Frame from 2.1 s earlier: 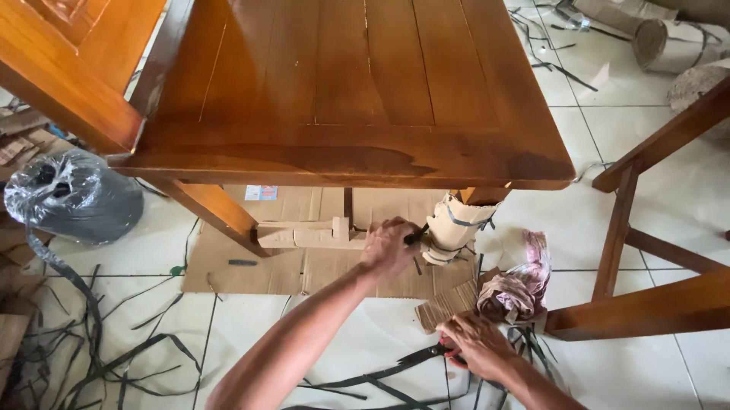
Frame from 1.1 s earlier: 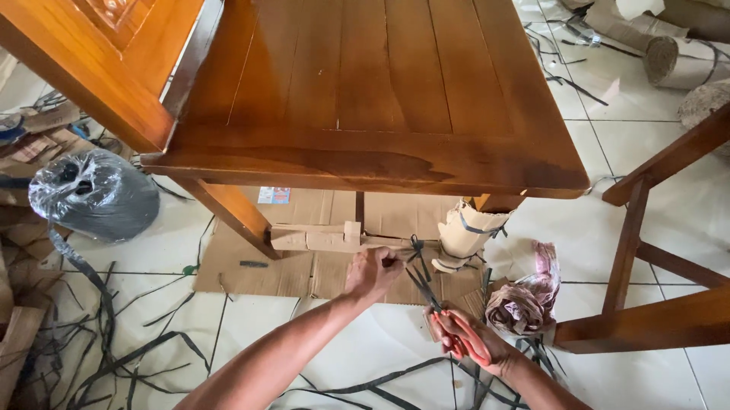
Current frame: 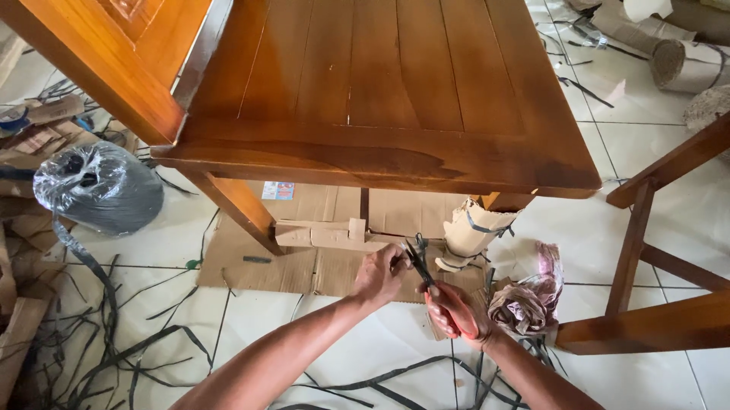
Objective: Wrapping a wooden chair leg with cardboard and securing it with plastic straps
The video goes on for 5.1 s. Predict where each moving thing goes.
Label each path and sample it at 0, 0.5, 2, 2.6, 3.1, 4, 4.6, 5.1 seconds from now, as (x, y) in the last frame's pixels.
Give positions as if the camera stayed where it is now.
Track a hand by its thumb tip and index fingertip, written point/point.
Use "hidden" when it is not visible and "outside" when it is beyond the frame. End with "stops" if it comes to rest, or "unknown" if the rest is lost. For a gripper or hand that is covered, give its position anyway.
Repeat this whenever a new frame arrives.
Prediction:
red-handled scissors: (439, 295) (439, 293) (444, 326) stops
left hand: (405, 261)/(403, 266) (405, 264)/(405, 268) (346, 251)/(344, 225) (343, 248)/(341, 231) (344, 247)/(342, 232) (346, 245)/(344, 235) (354, 253)/(351, 224) (322, 296)/(330, 283)
right hand: (433, 290)/(417, 294) (434, 284)/(416, 292) (415, 294)/(420, 290) (378, 248)/(389, 226) (369, 245)/(379, 235) (370, 249)/(380, 235) (361, 284)/(356, 262) (377, 362)/(382, 368)

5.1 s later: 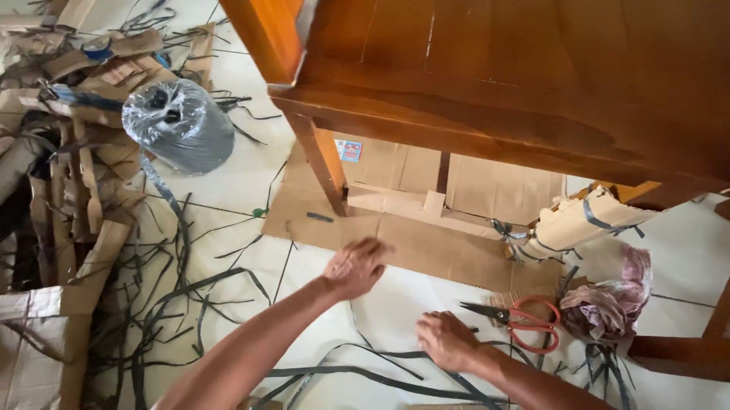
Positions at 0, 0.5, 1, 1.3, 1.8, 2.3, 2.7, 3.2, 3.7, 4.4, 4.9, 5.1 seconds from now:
long black plastic strap: hidden hidden hidden hidden hidden hidden hidden hidden hidden (467, 319) (475, 272) (476, 273)
short black plastic strap: hidden hidden (448, 277) (463, 264) (463, 254) (418, 307) (424, 311) (422, 295) (406, 349) (407, 335) stops
left hand: (378, 263)/(389, 251) (347, 318)/(352, 313) (392, 292)/(387, 293) (420, 335)/(416, 331) (397, 232)/(406, 215) (402, 212)/(403, 201) (408, 219)/(401, 198) (409, 225)/(403, 198) (398, 219)/(400, 192) (395, 222)/(399, 200) (377, 273)/(395, 253) (376, 271)/(389, 256)
right hand: (422, 336)/(427, 343) (421, 319)/(425, 324) (418, 305)/(421, 313) (444, 265)/(436, 270) (448, 255)/(442, 265) (423, 324)/(402, 315) (441, 340)/(419, 344) (420, 304)/(406, 301) (439, 380)/(441, 367) (450, 274)/(449, 279) (441, 316)/(436, 315) (442, 331)/(437, 331)

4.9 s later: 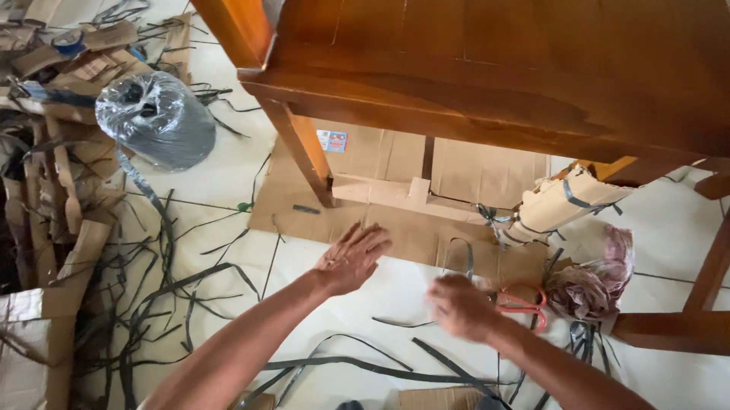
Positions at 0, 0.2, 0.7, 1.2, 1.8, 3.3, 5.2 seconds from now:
varnished wooden chair: (474, 64) (474, 64) (474, 64) (470, 62) (460, 55) (454, 50) (454, 50)
folded cardboard strip: (412, 196) (412, 196) (410, 194) (410, 194) (413, 194) (446, 196) (443, 199)
long black plastic strap: (468, 260) (468, 261) (441, 246) (498, 263) (500, 261) (463, 193) (426, 245)
left hand: (371, 263)/(387, 243) (369, 261)/(382, 247) (373, 216)/(389, 186) (387, 213)/(384, 194) (390, 207)/(387, 190) (423, 215)/(414, 202) (431, 210)/(419, 193)
right hand: (434, 304)/(429, 303) (436, 319)/(431, 320) (439, 251)/(434, 230) (524, 222)/(563, 223) (535, 188)/(577, 192) (456, 214)/(453, 225) (444, 252)/(439, 267)

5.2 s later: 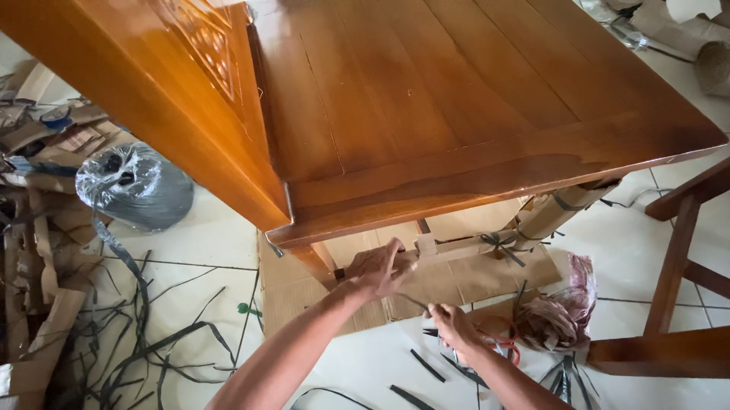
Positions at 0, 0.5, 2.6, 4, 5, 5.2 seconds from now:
long black plastic strap: (413, 301) (414, 281) (401, 271) (374, 277) (373, 289) (374, 288)
left hand: (413, 268)/(400, 251) (411, 260)/(400, 258) (385, 259)/(390, 255) (367, 262)/(378, 268) (379, 298)/(383, 302) (383, 301)/(386, 303)
right hand: (431, 305)/(428, 320) (414, 274)/(412, 272) (412, 289)/(402, 285) (376, 283)/(372, 299) (380, 322)/(374, 315) (392, 304)/(390, 311)

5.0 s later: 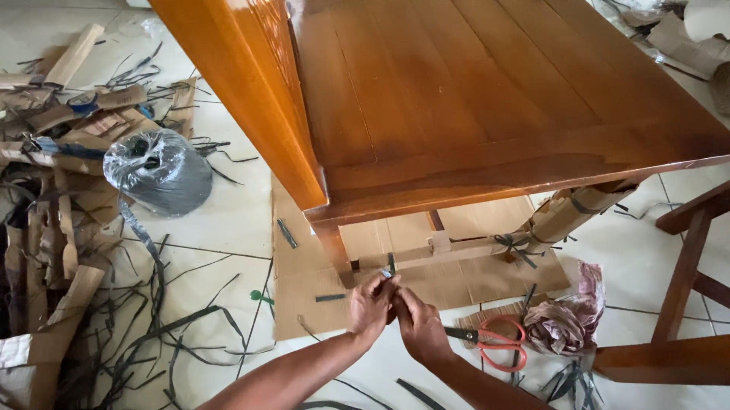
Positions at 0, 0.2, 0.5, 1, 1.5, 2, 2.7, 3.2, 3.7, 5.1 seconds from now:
long black plastic strap: (390, 273) (390, 274) (395, 272) (399, 288) (390, 302) (392, 301) (396, 286) (403, 302) (396, 301) (394, 304)
left hand: (396, 283)/(399, 287) (399, 287)/(402, 288) (398, 290)/(402, 291) (394, 294)/(394, 282) (384, 291)/(395, 289) (389, 284)/(391, 285) (408, 315)/(409, 321) (397, 302)/(402, 308) (395, 293)/(402, 301) (385, 279)/(396, 290)
right hand: (396, 305)/(390, 299) (408, 290)/(405, 297) (394, 271)/(398, 279) (405, 308)/(409, 313) outside outside (405, 297)/(410, 303) (425, 384)/(438, 385) outside outside

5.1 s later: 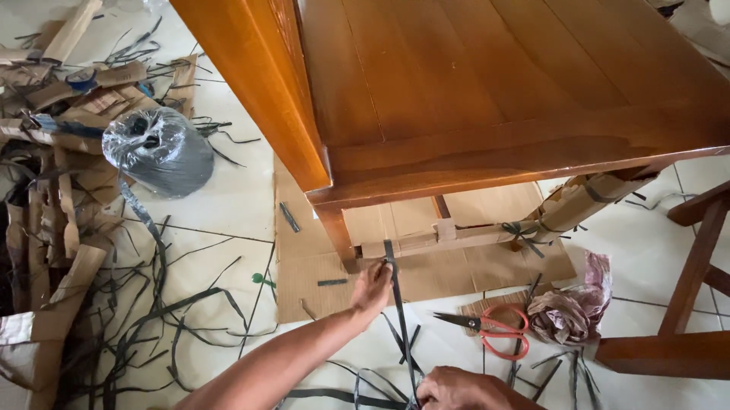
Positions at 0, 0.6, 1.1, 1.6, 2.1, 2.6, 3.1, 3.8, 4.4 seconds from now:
long black plastic strap: (397, 290) (400, 289) (405, 285) (400, 290) (403, 286) (397, 269) (391, 309) stops
left hand: (388, 265)/(399, 276) (394, 267)/(402, 280) (396, 275)/(401, 288) (393, 265)/(406, 274) (395, 267)/(401, 282) (394, 283)/(399, 288) (391, 257)/(397, 253) (398, 245)/(393, 251) (390, 259)/(396, 249)
right hand: (430, 408)/(427, 409) (417, 293)/(428, 298) (403, 276)/(408, 281) (419, 359)/(430, 362) (407, 268)/(417, 274) (403, 259)/(402, 254) (401, 251)/(399, 253) (397, 254)/(392, 255) (398, 252)/(399, 262)

